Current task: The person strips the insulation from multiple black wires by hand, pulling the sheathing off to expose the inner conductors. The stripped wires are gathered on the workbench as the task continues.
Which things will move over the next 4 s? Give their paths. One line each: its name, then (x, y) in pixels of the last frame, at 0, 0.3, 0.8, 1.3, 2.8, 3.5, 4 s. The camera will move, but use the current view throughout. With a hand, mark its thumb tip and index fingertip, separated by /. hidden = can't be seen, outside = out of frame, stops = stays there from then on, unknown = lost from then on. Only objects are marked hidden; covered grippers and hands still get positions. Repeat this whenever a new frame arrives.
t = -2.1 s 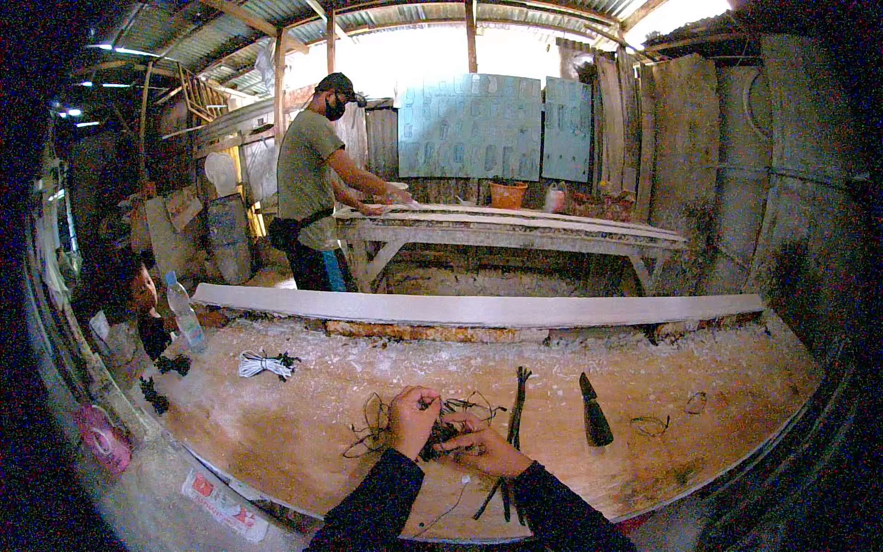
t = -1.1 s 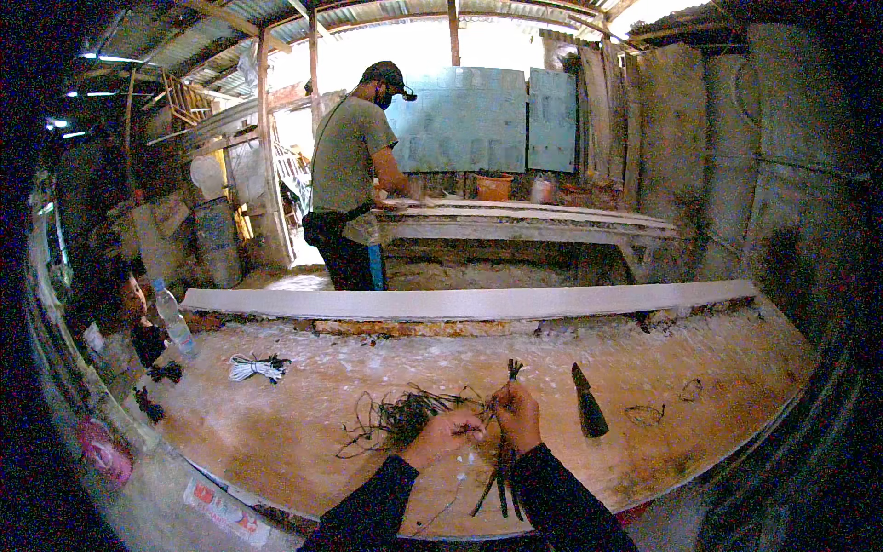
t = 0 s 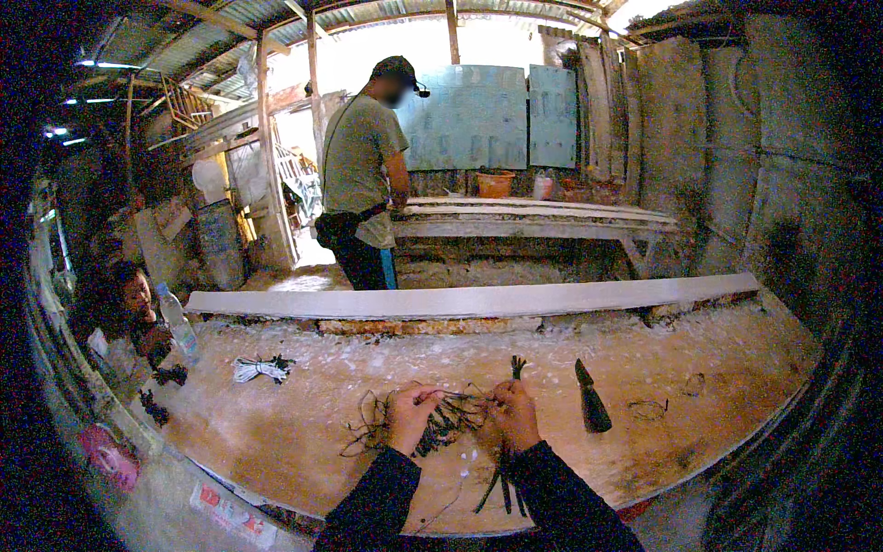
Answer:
black wire: (464, 396) (449, 398) (452, 398) (440, 406) (433, 405) hidden hidden
black wire: hidden hidden hidden hidden hidden (513, 400) (489, 396)
left hand: (440, 395)/(439, 393) (427, 389)/(425, 385) (425, 386)/(426, 391) (420, 383)/(420, 390) (413, 382)/(410, 390) (393, 380)/(387, 372) (433, 395)/(435, 369)
right hand: (484, 403)/(489, 397) (466, 415)/(471, 409) (473, 409)/(475, 407) (456, 425)/(466, 424) (456, 425)/(463, 425) (510, 406)/(516, 396) (492, 405)/(494, 388)

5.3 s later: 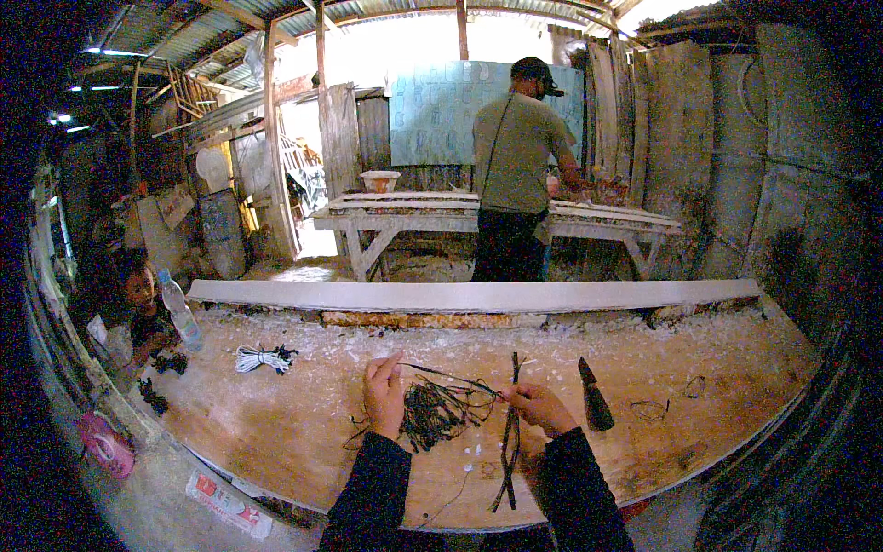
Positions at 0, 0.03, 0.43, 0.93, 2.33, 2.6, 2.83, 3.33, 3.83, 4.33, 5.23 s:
black wire: (455, 378) (455, 378) (444, 375) (432, 378) (512, 360) (512, 356) (505, 332) (452, 369) (454, 359) (454, 374) (455, 375)
left hand: (397, 371)/(400, 356) (395, 370)/(397, 355) (371, 359)/(370, 345) (359, 358)/(359, 345) (430, 388)/(440, 378) (428, 386)/(438, 376) (429, 381)/(435, 366) (458, 392)/(462, 383) (458, 389)/(463, 386) (459, 392)/(466, 395) (467, 396)/(475, 392)
right hand: (505, 392)/(503, 405) (505, 393)/(505, 404) (511, 391)/(509, 395) (506, 407)/(505, 409) (606, 352)/(601, 344) (606, 352)/(601, 344) (595, 353)/(585, 348) (494, 390)/(493, 389) (479, 405)/(480, 402) stops

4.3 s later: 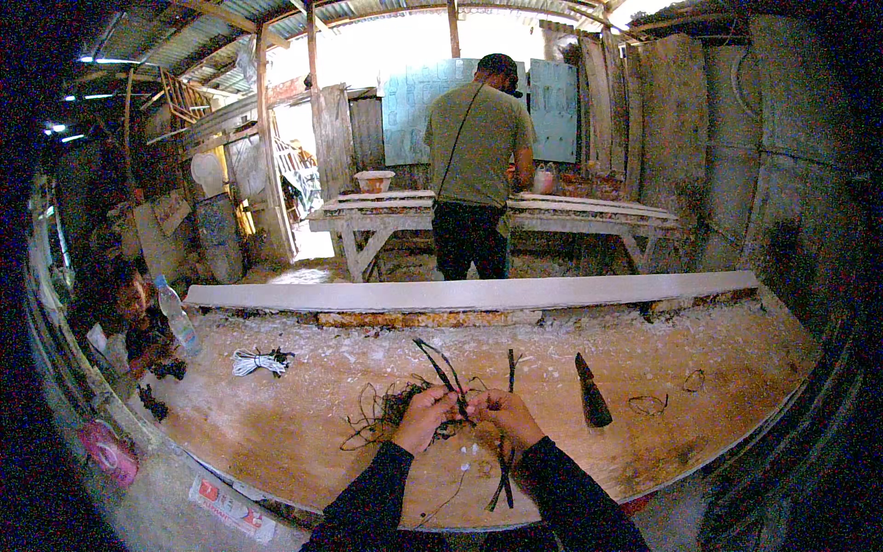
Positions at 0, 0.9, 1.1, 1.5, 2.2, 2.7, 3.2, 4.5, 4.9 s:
left hand: (455, 395)/(462, 397) (462, 398)/(471, 394) (460, 397)/(468, 396) (412, 374)/(414, 371) (406, 377)/(405, 358) (466, 402)/(469, 402) (467, 400)/(467, 402) (458, 396)/(462, 396) (456, 394)/(461, 395)

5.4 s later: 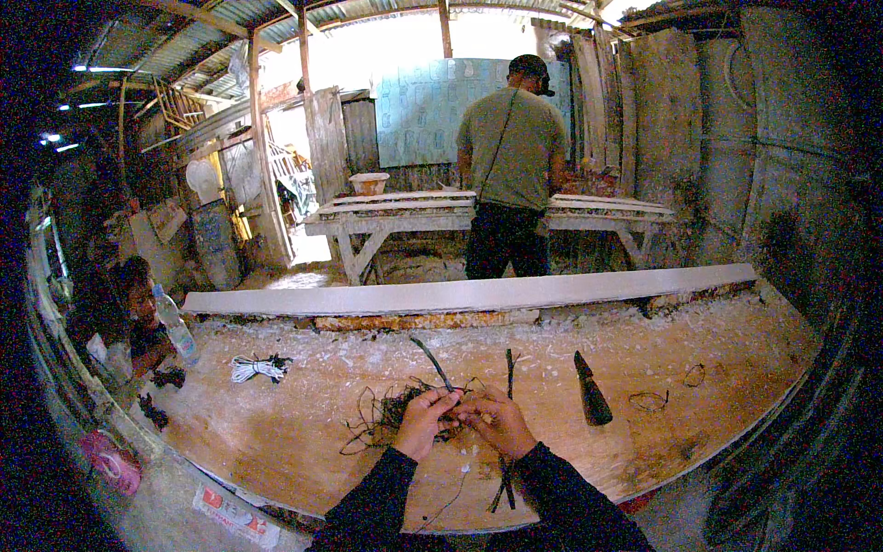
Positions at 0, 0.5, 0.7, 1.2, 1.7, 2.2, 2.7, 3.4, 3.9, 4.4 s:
black wire: (440, 368) (439, 368) (439, 369) (440, 380) (439, 389) (456, 376) (469, 372) (473, 379) (488, 378) (488, 384)

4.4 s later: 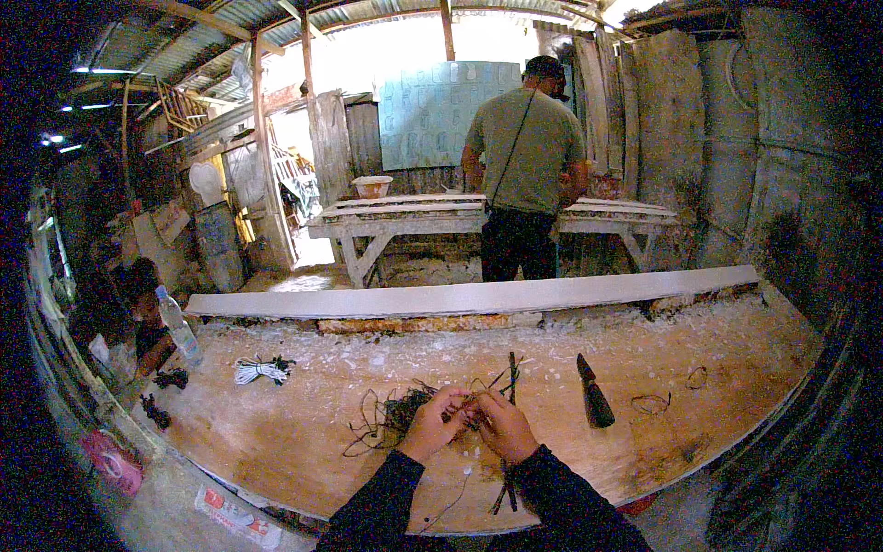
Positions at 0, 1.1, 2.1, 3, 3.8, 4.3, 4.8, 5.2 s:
black wire: (491, 386) (476, 404) (471, 400) (481, 401) (474, 402) stops

